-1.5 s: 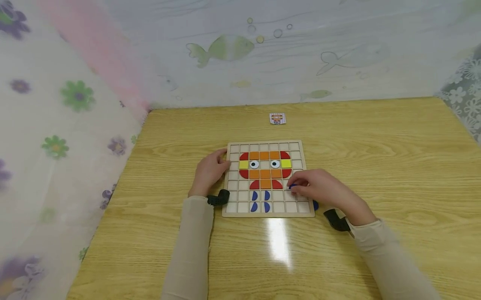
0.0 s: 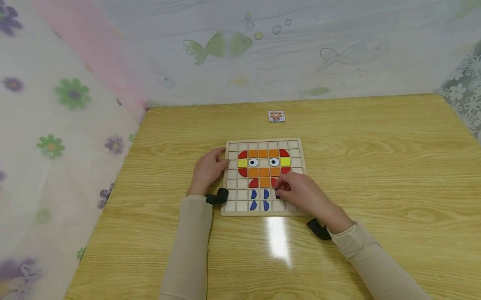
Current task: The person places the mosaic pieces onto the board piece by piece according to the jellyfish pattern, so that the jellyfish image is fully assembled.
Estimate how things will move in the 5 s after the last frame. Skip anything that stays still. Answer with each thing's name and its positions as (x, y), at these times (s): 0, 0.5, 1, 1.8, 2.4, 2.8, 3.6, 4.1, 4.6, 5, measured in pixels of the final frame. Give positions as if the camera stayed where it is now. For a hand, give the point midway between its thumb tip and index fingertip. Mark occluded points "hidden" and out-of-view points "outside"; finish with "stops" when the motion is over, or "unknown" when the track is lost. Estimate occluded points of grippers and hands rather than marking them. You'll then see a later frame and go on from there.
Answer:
blue semicircle mosaic piece: (315, 203) (315, 203) (315, 203) (315, 203) (315, 203) (318, 206) (321, 188) (323, 185) (310, 181) (294, 189)
right hand: (274, 191) (273, 193) (273, 193) (283, 184) (307, 194) (312, 199) (316, 190) (317, 187) (305, 184) (290, 192)

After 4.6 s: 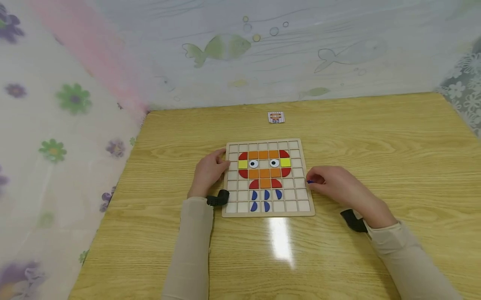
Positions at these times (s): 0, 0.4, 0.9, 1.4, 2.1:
blue semicircle mosaic piece: (310, 182) (294, 189) (282, 205) (281, 204) hidden
right hand: (305, 185) (290, 192) (278, 203) (276, 204) unknown

